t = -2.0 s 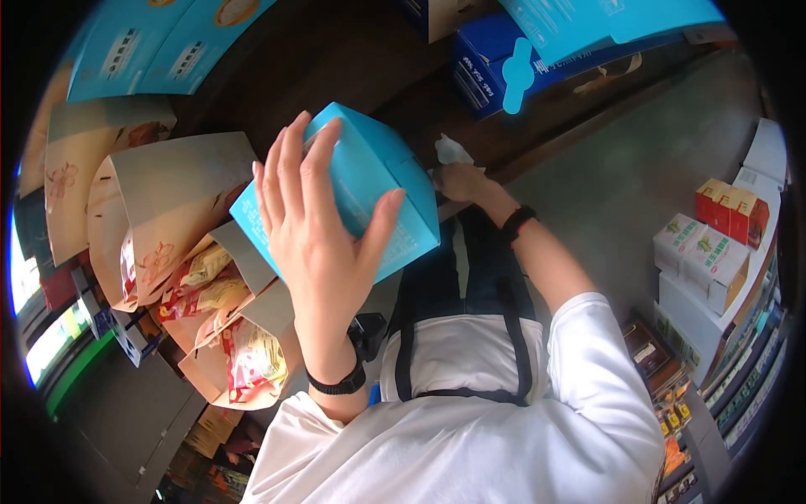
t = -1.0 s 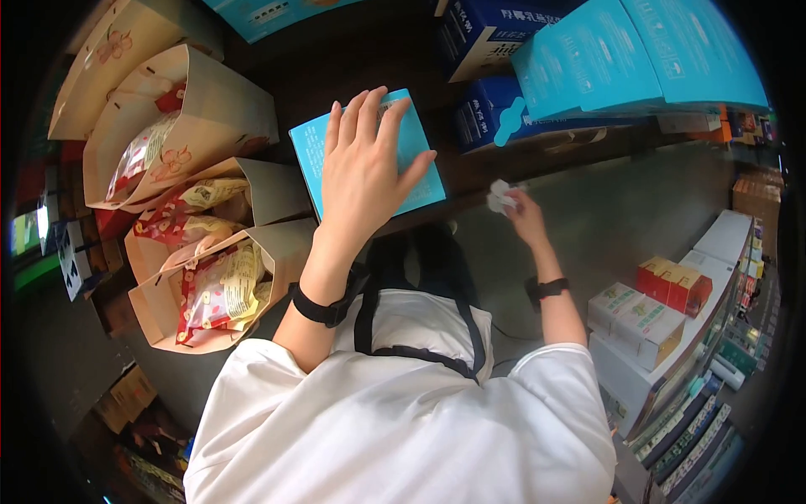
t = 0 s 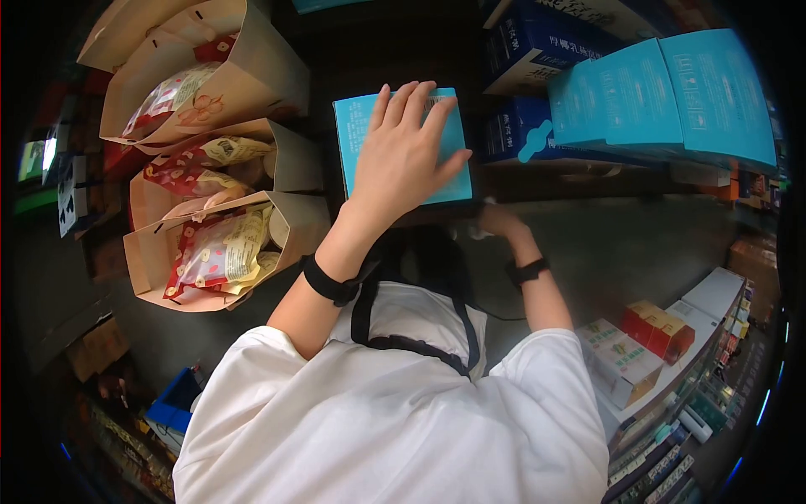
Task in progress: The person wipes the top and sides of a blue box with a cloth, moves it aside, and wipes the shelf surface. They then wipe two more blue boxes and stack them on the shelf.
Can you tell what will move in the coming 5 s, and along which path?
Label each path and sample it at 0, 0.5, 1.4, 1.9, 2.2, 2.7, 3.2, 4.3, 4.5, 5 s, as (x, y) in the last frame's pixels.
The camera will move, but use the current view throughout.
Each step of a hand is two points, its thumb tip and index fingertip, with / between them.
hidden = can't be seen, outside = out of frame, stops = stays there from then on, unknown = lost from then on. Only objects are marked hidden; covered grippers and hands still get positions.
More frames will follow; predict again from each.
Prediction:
light blue gift box: (401, 151) (401, 154) (402, 164) (403, 171) (398, 160) (437, 200) (495, 228) (403, 288) (370, 299) (304, 325)
white wiping cloth: (480, 227) (443, 216) (563, 220) (532, 160) (441, 140) hidden hidden (550, 249) (517, 240) (454, 236)
right hand: (477, 220)/(477, 217) (438, 219)/(436, 205) (561, 224)/(562, 221) (554, 181)/(556, 155) (416, 149)/(430, 98) (468, 217)/(492, 168) (557, 255)/(578, 225) (540, 238)/(549, 226) (513, 235)/(520, 225) (452, 227)/(457, 211)

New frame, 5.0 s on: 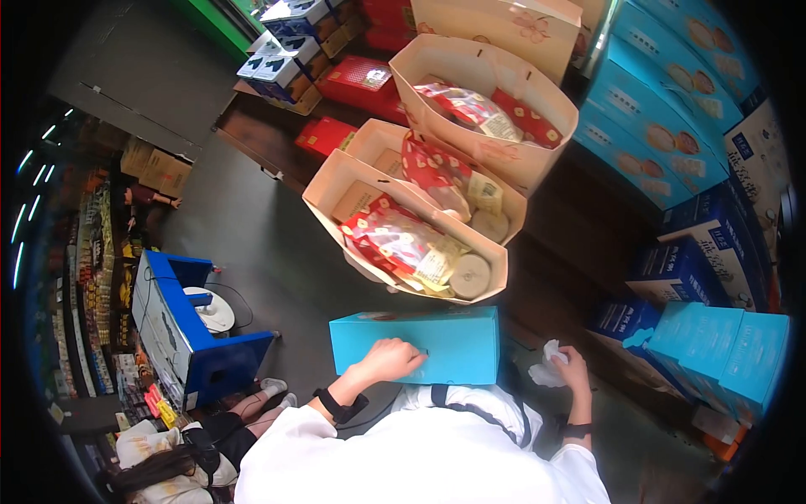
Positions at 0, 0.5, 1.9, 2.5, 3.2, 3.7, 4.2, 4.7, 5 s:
light blue gift box: (418, 346) (391, 351) (387, 354) (396, 357) (460, 366) (566, 294) (718, 209) (728, 216) (736, 216)
white wiping cloth: (548, 365) (558, 346) (538, 224) (559, 243) (568, 360) (559, 376) (609, 348) (683, 286) (683, 271)
left hand: (423, 357)/(408, 364) (388, 365)/(370, 374) (390, 355)/(376, 376) (391, 383)/(378, 404) (440, 430)/(416, 446) (604, 427)/(559, 464) unknown
right hand: (553, 358)/(561, 350) (557, 343)/(568, 333) (525, 216)/(530, 206) (563, 242)/(564, 233) (554, 348)/(552, 343) (563, 405)/(551, 360) (649, 319)/(628, 295) (725, 281)/(706, 241) (723, 269)/(709, 232)

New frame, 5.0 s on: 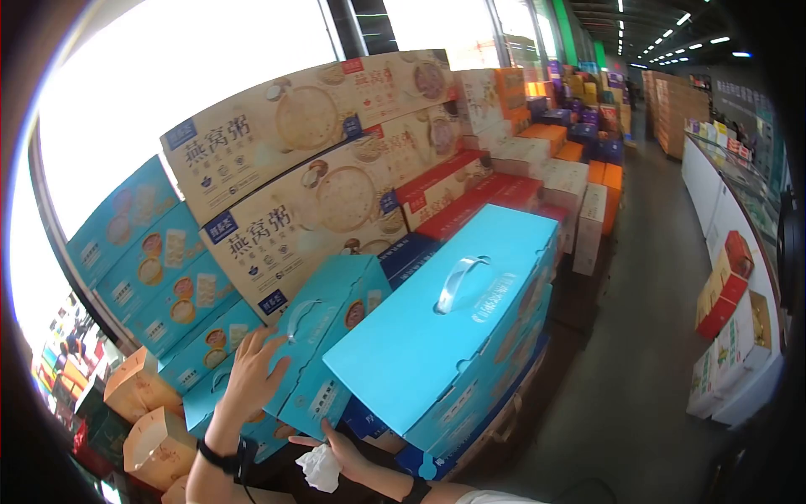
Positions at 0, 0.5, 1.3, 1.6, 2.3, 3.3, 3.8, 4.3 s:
light blue gift box: (321, 340) (333, 328) (352, 291) (346, 305) (346, 305) hidden hidden hidden
white wiping cloth: (320, 467) (324, 454) (367, 486) (404, 498) outside outside stops
light blue handle strip: (428, 467) (428, 467) (428, 467) (428, 475) (427, 489) (408, 491) (402, 493) (408, 498)
left hand: (283, 361)/(281, 338) (281, 368)/(293, 360) (293, 343)/(285, 322) (298, 429)/(293, 418) outside stops
right hand: (328, 414)/(302, 417) (338, 411)/(317, 421) (364, 469)/(361, 455) (403, 481)/(396, 471) outside/(430, 502) (401, 497)/(403, 487) (411, 501)/(409, 492) (413, 499)/(411, 494)

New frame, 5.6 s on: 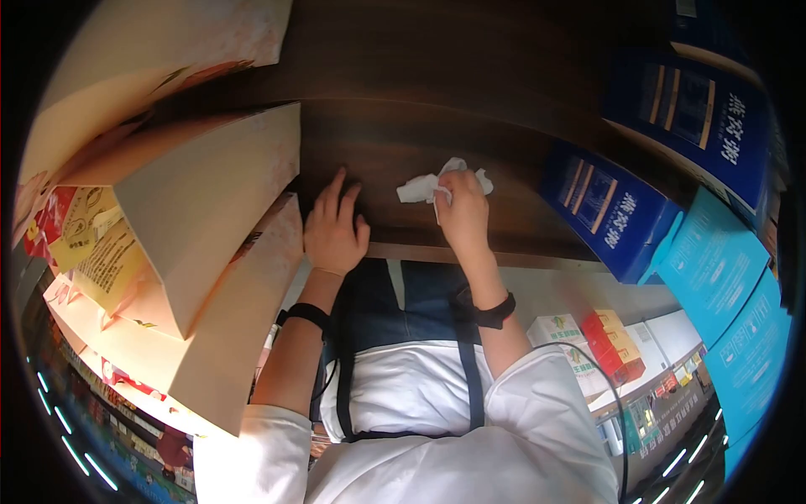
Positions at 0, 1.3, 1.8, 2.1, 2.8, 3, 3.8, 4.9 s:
white wiping cloth: (443, 185) hidden (407, 215) (469, 222) (563, 236) (554, 235) (396, 237) (513, 159)
left hand: (357, 218)/(356, 187) (362, 302)/(365, 302) (362, 266)/(367, 262) (370, 229)/(376, 220) (373, 228)/(378, 218) (371, 228)/(375, 214) (369, 232)/(366, 206) (372, 236)/(372, 214)
right hand: (438, 191)/(443, 184) (303, 225)/(301, 220) (408, 228)/(408, 223) (477, 233)/(479, 231) (566, 239)/(570, 238) (552, 237)/(559, 237) (401, 248)/(403, 242) (514, 146)/(530, 132)

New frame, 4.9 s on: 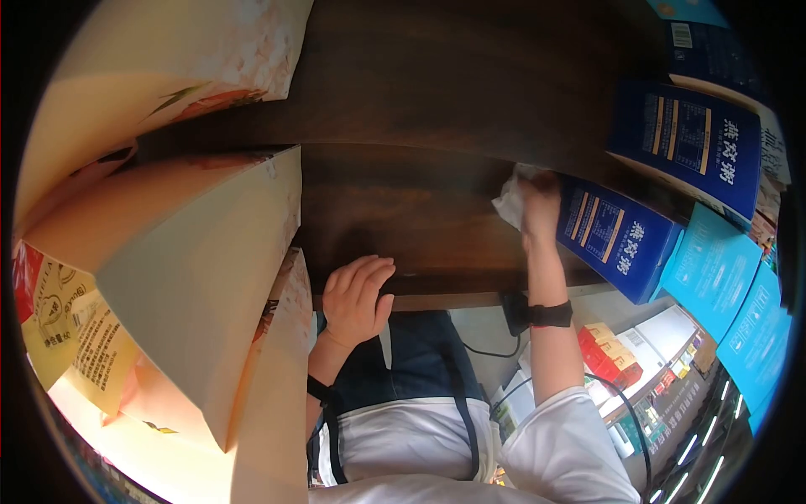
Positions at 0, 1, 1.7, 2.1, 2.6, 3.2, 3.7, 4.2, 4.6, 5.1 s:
white wiping cloth: (516, 197) (479, 209) (368, 246) (493, 266) (495, 291) (496, 323) (579, 168) (594, 74) (548, 41) outside
left hand: (392, 291)/(389, 268) (389, 285)/(388, 263) (395, 296)/(376, 253) (401, 290)/(382, 253) (400, 289)/(383, 254) (401, 287)/(385, 253) (399, 287)/(387, 254) (395, 291)/(388, 261) (394, 295)/(387, 265) (393, 294)/(386, 267)
right hand: (519, 184)/(532, 168) (476, 229)/(476, 208) (352, 271)/(353, 263) (491, 266)/(486, 272) (585, 260)/(582, 253) (497, 327)/(498, 332) (579, 188)/(590, 156) (561, 63)/(602, 58) (506, 35)/(545, 18) outside

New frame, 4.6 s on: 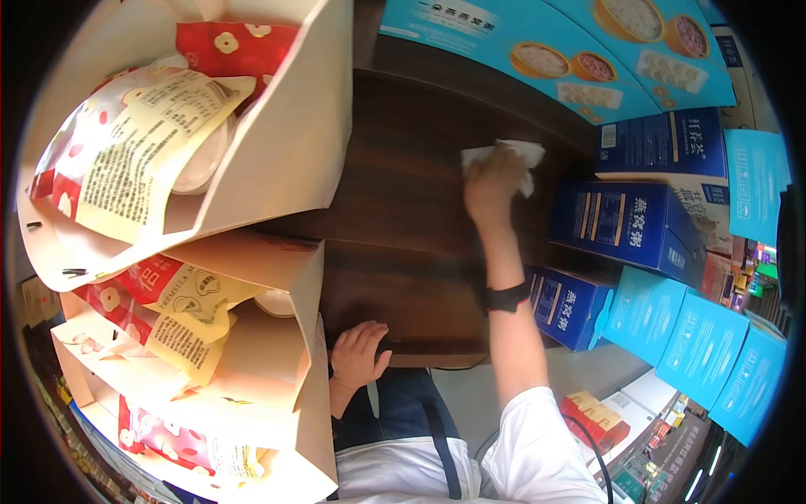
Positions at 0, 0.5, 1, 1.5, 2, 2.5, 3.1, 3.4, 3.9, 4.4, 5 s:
white wiping cloth: (504, 164) (388, 110) (420, 138) (396, 179) (373, 221) (533, 250) (484, 177) (406, 153) (544, 187) (588, 135) (423, 67)
right hand: (474, 162)/(503, 145) (367, 132)/(350, 113) (412, 145)/(395, 121) (463, 172)/(453, 144) (360, 258)/(347, 223) (515, 261)/(531, 238) (455, 191)/(471, 163) (375, 178)/(386, 143) (526, 183)/(535, 164) (568, 132)/(570, 114) (362, 73)/(353, 48)

